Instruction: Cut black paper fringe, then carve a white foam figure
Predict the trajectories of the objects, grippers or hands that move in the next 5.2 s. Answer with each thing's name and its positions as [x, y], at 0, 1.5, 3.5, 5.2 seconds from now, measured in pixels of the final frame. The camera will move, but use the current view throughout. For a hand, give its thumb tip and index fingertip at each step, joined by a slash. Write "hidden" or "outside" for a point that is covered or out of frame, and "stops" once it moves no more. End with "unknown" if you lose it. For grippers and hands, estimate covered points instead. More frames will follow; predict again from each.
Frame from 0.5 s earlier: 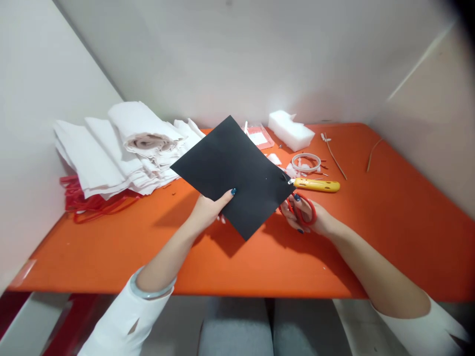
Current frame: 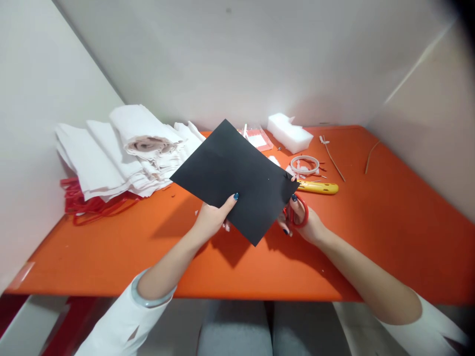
black paper sheet: hidden [243, 195] [237, 181] hidden
red-handled scissors: [295, 205] [298, 205] [296, 204] [324, 184]
right hand: [290, 197]/[284, 215] [287, 196]/[282, 215] [290, 195]/[283, 214] [346, 169]/[309, 191]

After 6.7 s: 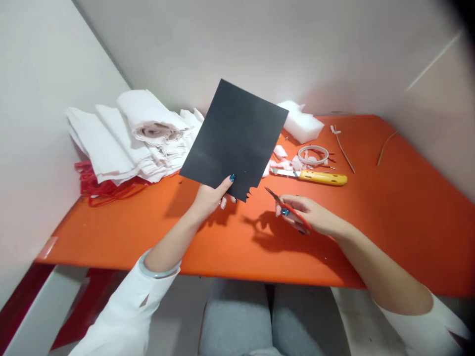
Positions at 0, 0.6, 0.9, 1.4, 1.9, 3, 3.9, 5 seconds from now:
black paper sheet: [234, 138] [251, 148] [250, 148] [250, 148] [247, 147] hidden [235, 164] [238, 165]
red-handled scissors: [288, 208] [284, 217] [285, 217] [284, 216] [281, 214] [288, 201] [295, 206] [299, 202]
left hand: [235, 176]/[231, 186] [243, 187]/[238, 202] [243, 188]/[236, 205] stops
right hand: [282, 211]/[282, 214] [275, 225]/[281, 227] [275, 224]/[281, 227] [277, 223]/[280, 227] [275, 219]/[280, 226] [280, 204]/[285, 209] [289, 207]/[296, 219] [295, 198]/[292, 215]

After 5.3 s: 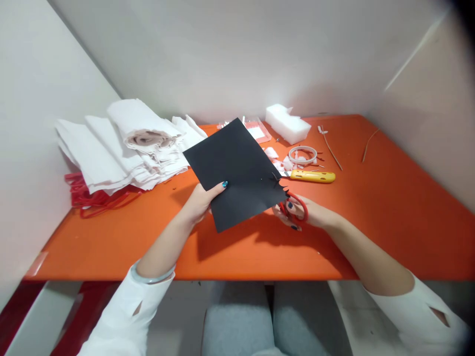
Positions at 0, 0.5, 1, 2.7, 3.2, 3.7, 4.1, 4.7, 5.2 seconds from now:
black paper sheet: [235, 173] [240, 180] [246, 182] hidden [245, 192] [240, 187] [235, 181] [220, 168] [239, 194]
red-handled scissors: [292, 204] [303, 200] [305, 203] [292, 200] [291, 200] [291, 200] [292, 201] [296, 195] [305, 184]
left hand: [227, 184]/[225, 179] [234, 193]/[227, 203] [235, 195]/[236, 192] unknown
right hand: [284, 205]/[286, 218] [294, 200]/[295, 213] [295, 199]/[295, 218] [279, 190]/[267, 203] [278, 189]/[264, 191] [278, 191]/[266, 203] [278, 193]/[271, 211] [288, 184]/[282, 200] [299, 179]/[297, 194]

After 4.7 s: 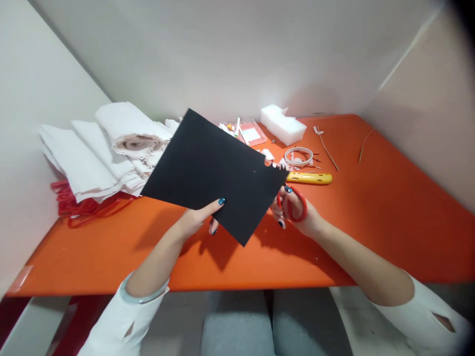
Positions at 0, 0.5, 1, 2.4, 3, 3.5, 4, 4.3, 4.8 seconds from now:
black paper sheet: [212, 173] [233, 200] [231, 157] [214, 147] [232, 152] [236, 155] [238, 156] [234, 154] [231, 153]
red-handled scissors: [292, 200] [301, 189] [314, 172] [274, 215] [275, 217] [275, 219] [275, 220] [272, 219] [269, 219]
left hand: [224, 201]/[213, 232] [210, 212]/[219, 199] [212, 180]/[204, 164] [215, 182]/[212, 195] [225, 192]/[221, 210] [226, 193]/[222, 211] [227, 193]/[223, 212] [227, 193]/[222, 216] [227, 194]/[223, 222]
right hand: [283, 189]/[277, 206] [294, 183]/[293, 199] [299, 170]/[303, 173] [268, 220]/[269, 221] [267, 223]/[274, 227] [267, 227]/[272, 228] [267, 224]/[274, 230] [264, 224]/[271, 228] [261, 222]/[268, 227]

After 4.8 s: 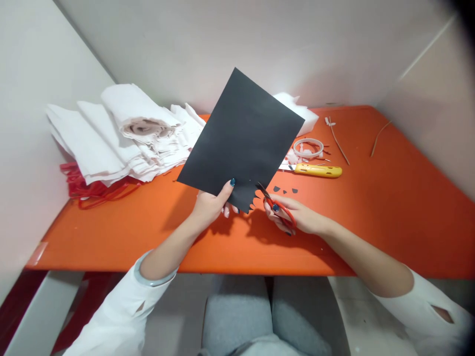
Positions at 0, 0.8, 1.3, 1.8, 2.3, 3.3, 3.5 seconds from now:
black paper sheet: [240, 139] [247, 142] [232, 180] [232, 175] [236, 174] stops
red-handled scissors: [276, 208] [287, 199] [291, 208] [292, 201] [299, 197] [295, 198] [295, 199]
left hand: [234, 182]/[230, 209] [177, 155]/[207, 148] [226, 181]/[220, 171] [225, 179]/[215, 165] [229, 178]/[221, 170] [231, 180]/[225, 197] [233, 182]/[226, 205]
right hand: [269, 211]/[274, 216] [281, 202]/[283, 204] [289, 217]/[282, 217] [288, 204]/[286, 212] [296, 192]/[291, 217] [278, 195]/[290, 206] [277, 195]/[287, 205]

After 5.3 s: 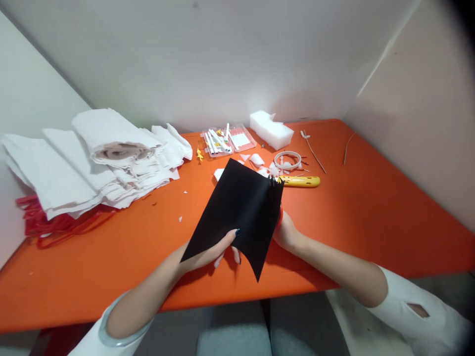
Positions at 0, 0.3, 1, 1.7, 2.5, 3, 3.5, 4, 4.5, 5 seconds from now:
black paper sheet: [238, 214] [238, 211] [190, 168] [222, 192] [203, 173] [234, 214] [222, 182] [227, 185] stops
red-handled scissors: [281, 213] [280, 207] [279, 195] [280, 191] [290, 186] [277, 192] [282, 191] [278, 225] stops
left hand: [239, 228]/[230, 269] [235, 230]/[227, 270] [199, 194]/[199, 218] [209, 200]/[206, 217] [196, 190]/[192, 212] [220, 213]/[217, 224] [206, 196]/[205, 190] [200, 194]/[201, 190] stops
right hand: [265, 201]/[244, 221] [264, 203]/[244, 218] [270, 194]/[273, 198] [266, 204]/[272, 198] [277, 190]/[280, 187] [264, 201]/[272, 194] [276, 195]/[273, 195] [272, 237]/[277, 240] stops

